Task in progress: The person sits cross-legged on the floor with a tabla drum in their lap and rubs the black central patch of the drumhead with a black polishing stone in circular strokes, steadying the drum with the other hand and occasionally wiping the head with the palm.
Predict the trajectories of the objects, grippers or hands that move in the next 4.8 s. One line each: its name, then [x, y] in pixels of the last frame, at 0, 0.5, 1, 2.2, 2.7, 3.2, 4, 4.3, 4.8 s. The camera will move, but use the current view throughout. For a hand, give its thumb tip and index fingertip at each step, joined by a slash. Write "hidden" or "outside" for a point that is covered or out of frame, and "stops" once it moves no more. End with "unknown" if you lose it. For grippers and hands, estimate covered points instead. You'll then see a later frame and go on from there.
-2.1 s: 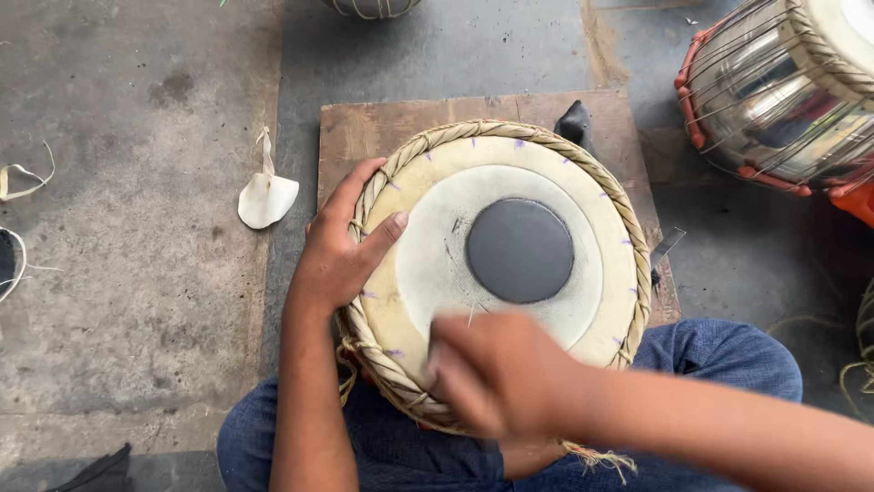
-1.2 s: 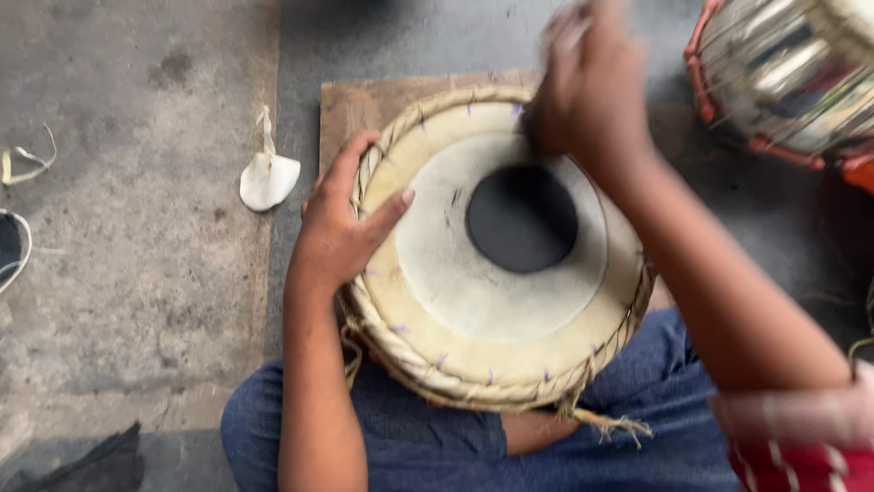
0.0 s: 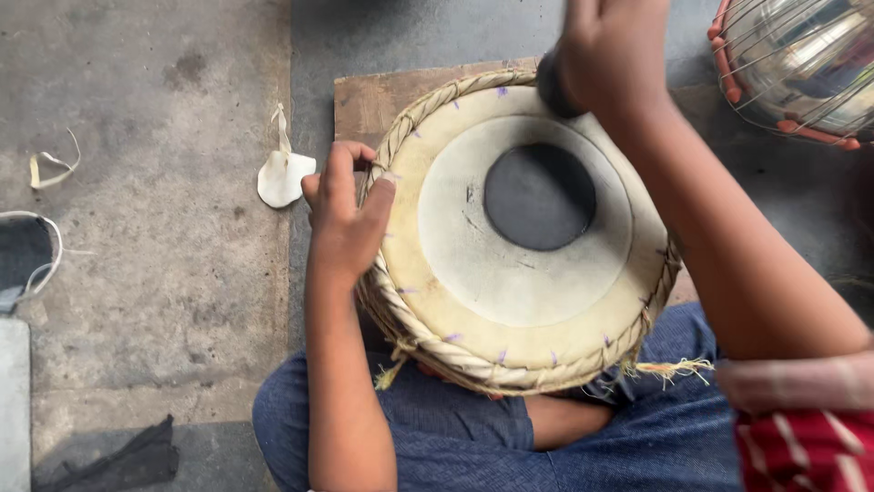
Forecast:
tabla drum with black central patch: [519, 230] [524, 230] [508, 199] [526, 240] [529, 234] [498, 226] stops
black polishing stone: [554, 83] [507, 200] [586, 204] hidden hidden hidden hidden hidden hidden
left hand: [390, 191]/[373, 166] [390, 175]/[372, 158] [390, 179]/[362, 180] [421, 175]/[395, 131] [460, 185]/[453, 144] [457, 158]/[444, 150] [487, 115]/[464, 124] [503, 137]/[490, 73] [516, 147]/[515, 90]
right hand: [551, 9]/[564, 29] [531, 164]/[546, 165] [624, 140]/[621, 124] [468, 251]/[477, 215] [498, 221]/[498, 201] [600, 178]/[629, 115] [631, 168]/[616, 137] [632, 164]/[623, 134] [633, 161]/[623, 137]

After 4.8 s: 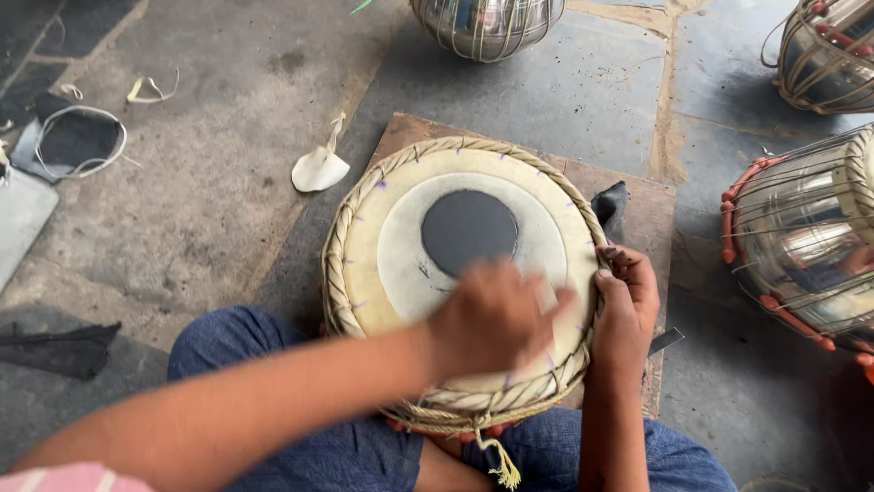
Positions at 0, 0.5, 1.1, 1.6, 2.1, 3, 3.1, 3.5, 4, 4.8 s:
left hand: [507, 222]/[521, 175] [480, 159]/[478, 103] [520, 326]/[527, 299] [481, 181]/[485, 138] [516, 223]/[514, 173] [519, 240]/[508, 233] [487, 177]/[494, 129] [500, 165]/[491, 121] [536, 256]/[530, 177] [517, 193]/[501, 126]
right hand: [606, 277]/[604, 253] [607, 272]/[609, 250] [607, 282]/[610, 262] [606, 290]/[608, 268] [606, 282]/[609, 258] [598, 270]/[600, 252] [599, 266]/[599, 248] [603, 267]/[605, 249] [608, 272]/[614, 253] [612, 267]/[630, 246]

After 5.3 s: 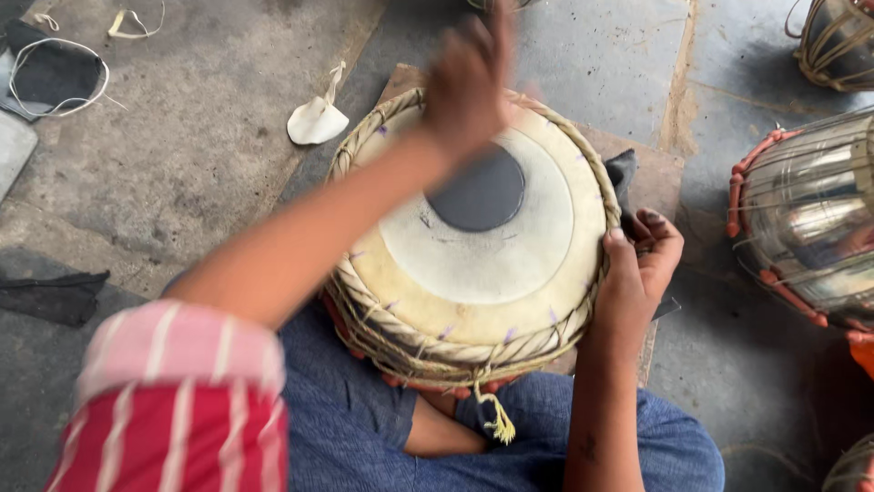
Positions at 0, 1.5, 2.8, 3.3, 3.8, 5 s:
tabla drum with black central patch: [471, 241] [464, 238] [479, 260] [485, 261] [485, 273] [483, 274]
black polishing stone: [632, 230] [635, 235] [647, 191] [466, 308] hidden [518, 118]
left hand: [525, 96]/[510, 32] [588, 229]/[594, 143] [521, 288]/[537, 216] [412, 149]/[391, 86] [388, 172]/[420, 124] [390, 169]/[428, 131]
right hand: [619, 232]/[643, 211] [611, 248]/[653, 223] [612, 229]/[652, 184] [470, 320]/[479, 289] [407, 259]/[430, 246] [446, 161]/[486, 144]

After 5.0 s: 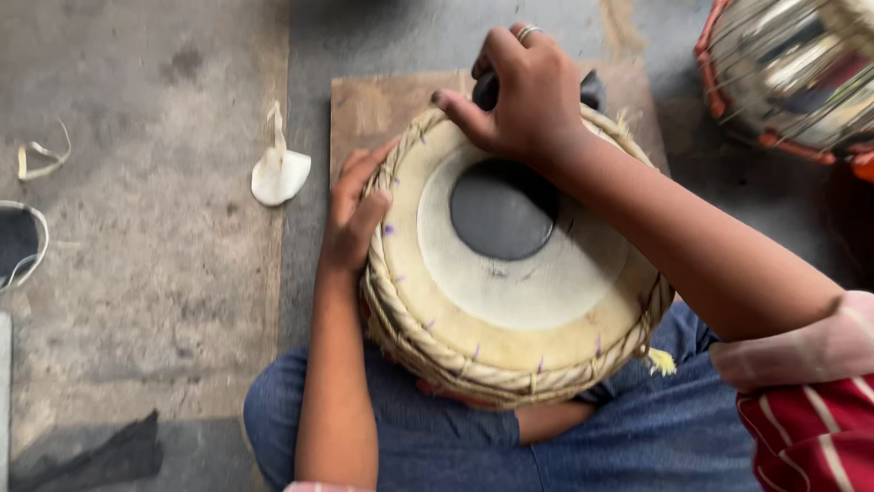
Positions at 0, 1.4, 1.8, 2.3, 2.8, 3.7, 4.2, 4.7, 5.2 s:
tabla drum with black central patch: [516, 254] [509, 254] [508, 256] [510, 259] [511, 253] [488, 242] stops
black polishing stone: [488, 92] [532, 106] [530, 112] hidden hidden hidden hidden hidden hidden
left hand: [388, 196]/[400, 139] [382, 191]/[392, 147] [377, 191]/[389, 151] [377, 198]/[391, 160] [389, 190]/[391, 146] [479, 154]/[460, 163] [532, 192]/[523, 185] [517, 181]/[511, 163] [486, 172]/[469, 155]
right hand: [435, 163]/[465, 128] [502, 111]/[542, 115] [503, 140]/[530, 109] [447, 343]/[449, 301] [456, 332]/[441, 286] [591, 174]/[609, 120] [594, 166]/[597, 124] [598, 169]/[590, 126] [599, 165]/[590, 123]

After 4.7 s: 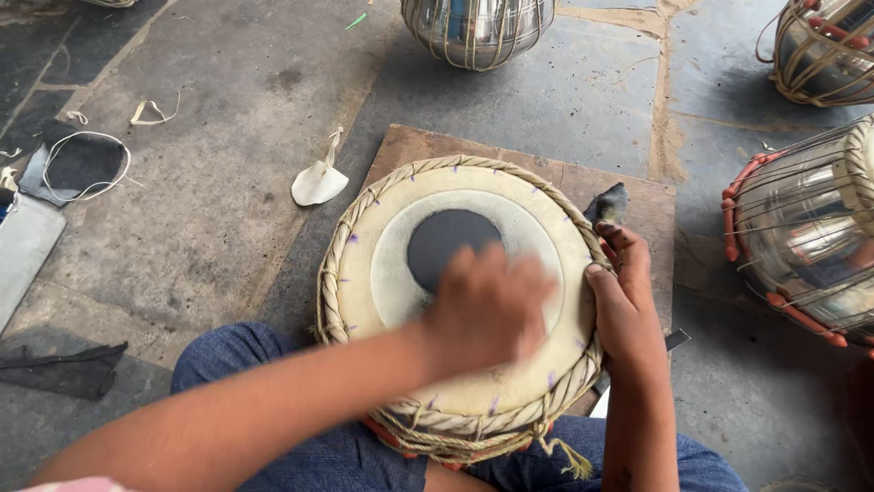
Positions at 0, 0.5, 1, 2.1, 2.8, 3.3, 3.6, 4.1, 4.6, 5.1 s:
left hand: [513, 257]/[510, 238] [489, 240]/[478, 220] [537, 333]/[515, 339] [539, 320]/[537, 260] [581, 310]/[599, 233] [529, 212]/[517, 123] [537, 196]/[536, 126] [539, 216]/[530, 157] [531, 183]/[550, 139] [511, 199]/[495, 179]
right hand: [595, 273]/[599, 231] [595, 268]/[597, 227] [598, 268]/[600, 230] [596, 263]/[597, 232] [609, 263]/[628, 226] [613, 267]/[643, 234] [618, 275]/[647, 242] [616, 276]/[650, 245] [613, 275]/[652, 243] [611, 271]/[660, 238]

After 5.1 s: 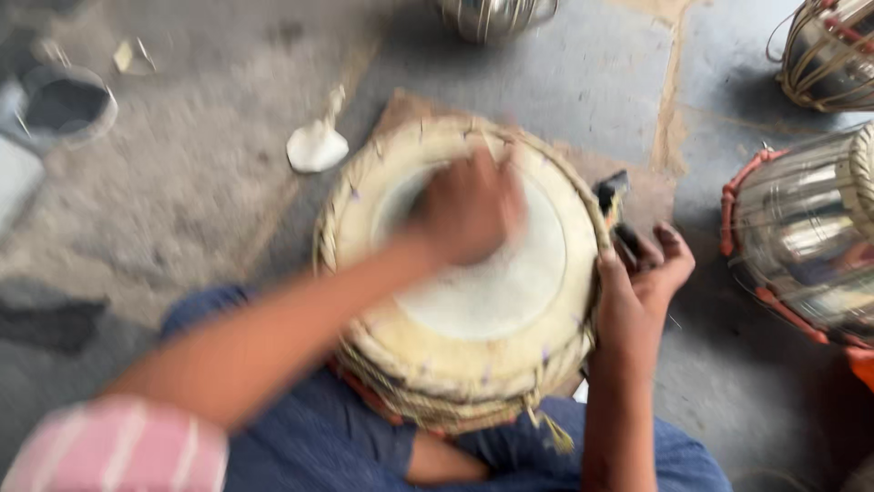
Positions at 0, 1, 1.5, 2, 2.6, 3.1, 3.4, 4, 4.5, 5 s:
tabla drum with black central patch: [462, 271] [453, 270] [456, 277] [453, 274] [455, 280] [468, 282] [473, 287] stops
black polishing stone: [628, 245] [623, 238] [622, 237] [624, 239] [624, 237] [510, 339] [528, 194] hidden hidden hidden
left hand: [514, 175]/[498, 154] [445, 161]/[428, 135] [516, 288]/[517, 243] [504, 205]/[494, 140] [558, 360]/[559, 300] [468, 275]/[455, 192] [386, 180]/[412, 146] [381, 183]/[406, 160] stops
right hand: [607, 254]/[658, 224] [602, 252]/[639, 222] [603, 256]/[634, 224] [602, 253]/[631, 223] [601, 264]/[626, 235] [487, 329]/[498, 304] [501, 177]/[534, 184] [417, 247]/[456, 233] [387, 313]/[412, 289] [464, 203]/[504, 192]

